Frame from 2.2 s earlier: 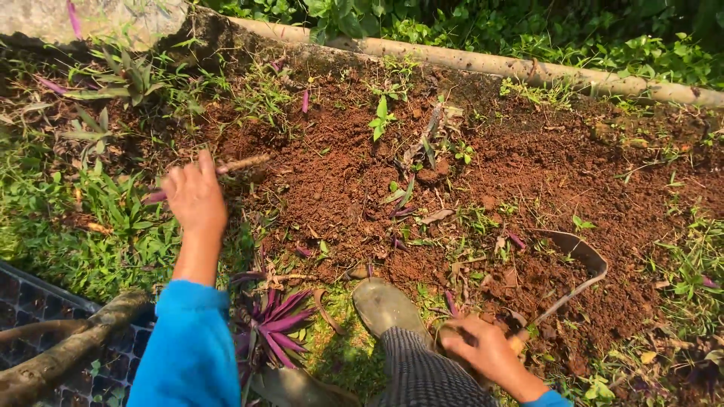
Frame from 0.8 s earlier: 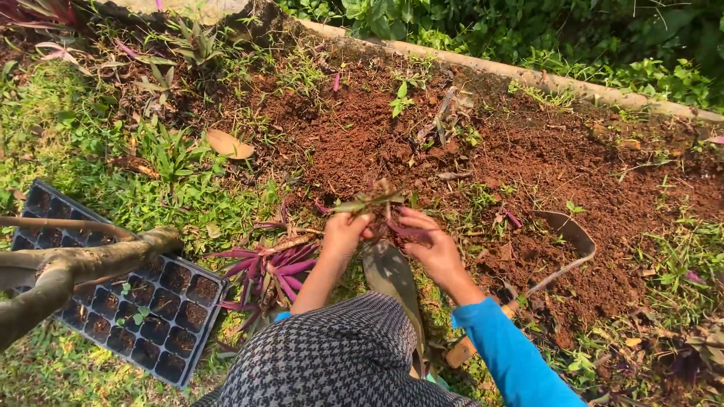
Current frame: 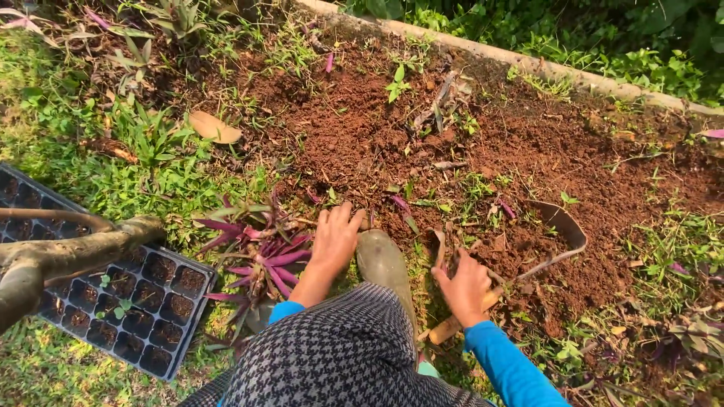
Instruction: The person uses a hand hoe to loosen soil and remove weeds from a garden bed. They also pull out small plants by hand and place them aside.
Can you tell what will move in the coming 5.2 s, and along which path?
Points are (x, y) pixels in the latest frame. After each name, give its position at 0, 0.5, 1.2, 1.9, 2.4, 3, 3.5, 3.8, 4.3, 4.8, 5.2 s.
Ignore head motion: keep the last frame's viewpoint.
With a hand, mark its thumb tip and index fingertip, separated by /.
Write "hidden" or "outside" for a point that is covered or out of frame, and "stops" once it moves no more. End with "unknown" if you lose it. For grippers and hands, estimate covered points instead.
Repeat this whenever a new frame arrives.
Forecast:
hand hoe with wooden handle: (532, 271) (532, 285) (657, 89) (486, 269) (636, 40) (512, 293) (419, 159) (463, 249) (581, 86) (507, 232) (514, 20)
left hand: (355, 234)/(361, 212) (290, 267)/(274, 251) (364, 191)/(340, 143) (346, 192)/(318, 147) (337, 192)/(312, 155) (323, 195)/(295, 159) (315, 194)/(291, 172) (330, 198)/(306, 172) (335, 199)/(309, 177) (326, 187)/(300, 161) (320, 186)/(295, 153)
right hand: (435, 271)/(461, 249) (468, 300)/(508, 299) (567, 152)/(589, 143) (478, 297)/(487, 288) (548, 123)/(546, 122) (501, 329)/(514, 316) (417, 182)/(423, 183) (465, 289)/(476, 277) (502, 155)/(513, 156) (497, 280)/(513, 269) (463, 70)/(465, 71)

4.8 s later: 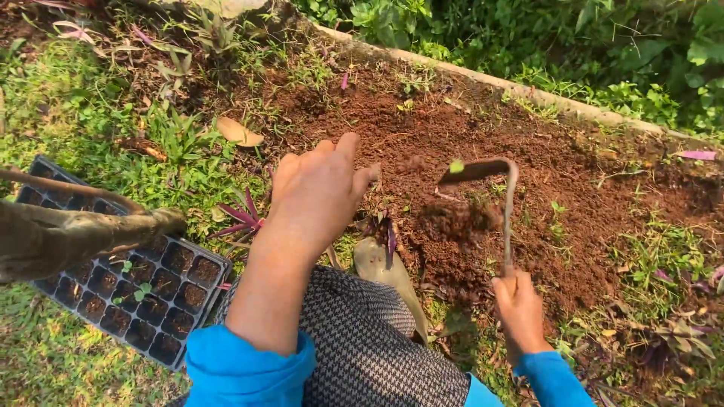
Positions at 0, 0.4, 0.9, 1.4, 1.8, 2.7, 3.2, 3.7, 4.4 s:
hand hoe with wooden handle: (507, 232) (513, 61) (479, 182) (450, 184) (408, 51) (364, 101) (370, 152) (392, 135) (404, 65)
left hand: (369, 173)/(348, 153) (362, 173)/(342, 147) (367, 172)/(345, 150) (309, 157)/(292, 160) (315, 155)/(294, 159) (322, 144)/(298, 151) (332, 141)/(309, 145) (328, 132)/(304, 137) (320, 130)/(297, 136)
right hand: (495, 281)/(510, 272) (469, 97)/(470, 98) (462, 215)/(465, 216) (450, 228)/(464, 220) (377, 88)/(382, 92) (356, 125)/(360, 127) (400, 206)/(404, 194) (420, 166)/(420, 159) (411, 118)/(423, 112)

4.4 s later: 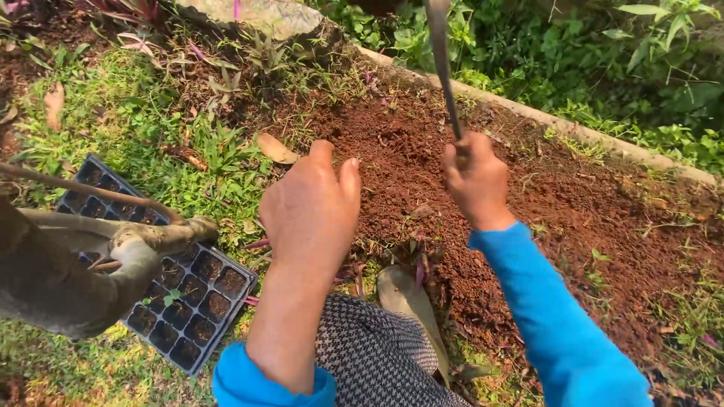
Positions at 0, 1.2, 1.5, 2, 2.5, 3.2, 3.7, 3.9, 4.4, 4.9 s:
hand hoe with wooden handle: (447, 90) (363, 165) (297, 189) (436, 61) (350, 194) (384, 125) (530, 181) (577, 95) (494, 267) (663, 151)
left hand: (355, 161)/(330, 165) (368, 221)/(361, 205) (371, 216)/(362, 204) (346, 206)/(335, 196) (365, 197)/(352, 189) (351, 173)/(341, 171) (364, 165)/(348, 165) (372, 169)/(354, 166) (375, 175)/(354, 173) (396, 173)/(373, 166)
right hand: (449, 146)/(463, 141) (337, 194)/(337, 197) (333, 249)/(337, 227) (406, 78)/(404, 90) (364, 233)/(368, 239) (414, 149)/(414, 144) (566, 243)/(578, 239) (541, 150)/(555, 158) (489, 310)/(492, 310) (590, 193)/(589, 194)

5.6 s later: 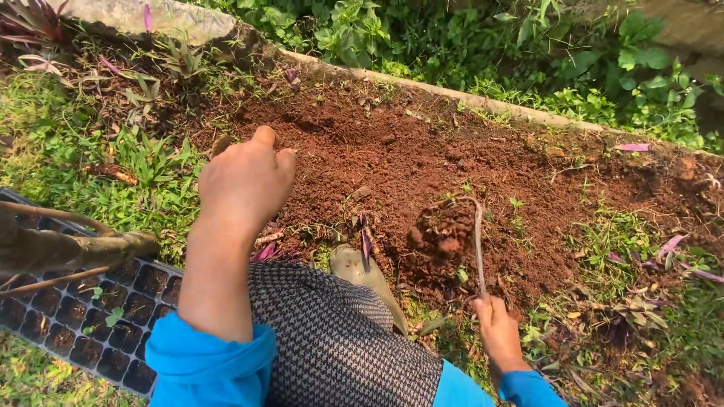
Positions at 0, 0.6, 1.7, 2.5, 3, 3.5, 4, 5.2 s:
hand hoe with wooden handle: (478, 260) (428, 129) (476, 201) (613, 122) (502, 260) (542, 129) (487, 202) (374, 146)
left hand: (284, 150)/(268, 151) (298, 150)/(281, 152) (299, 151)/(283, 148) (291, 154)/(276, 151) (298, 146)/(283, 139) (301, 156)/(288, 150) (317, 156)/(296, 157) (287, 147)/(268, 153)
right hand: (479, 297)/(480, 298) (419, 143)/(413, 154) (475, 219)/(471, 233) (568, 156)/(562, 161) (504, 289)/(506, 303) (520, 184)/(523, 180) (478, 218)/(477, 231) (379, 169)/(386, 171)

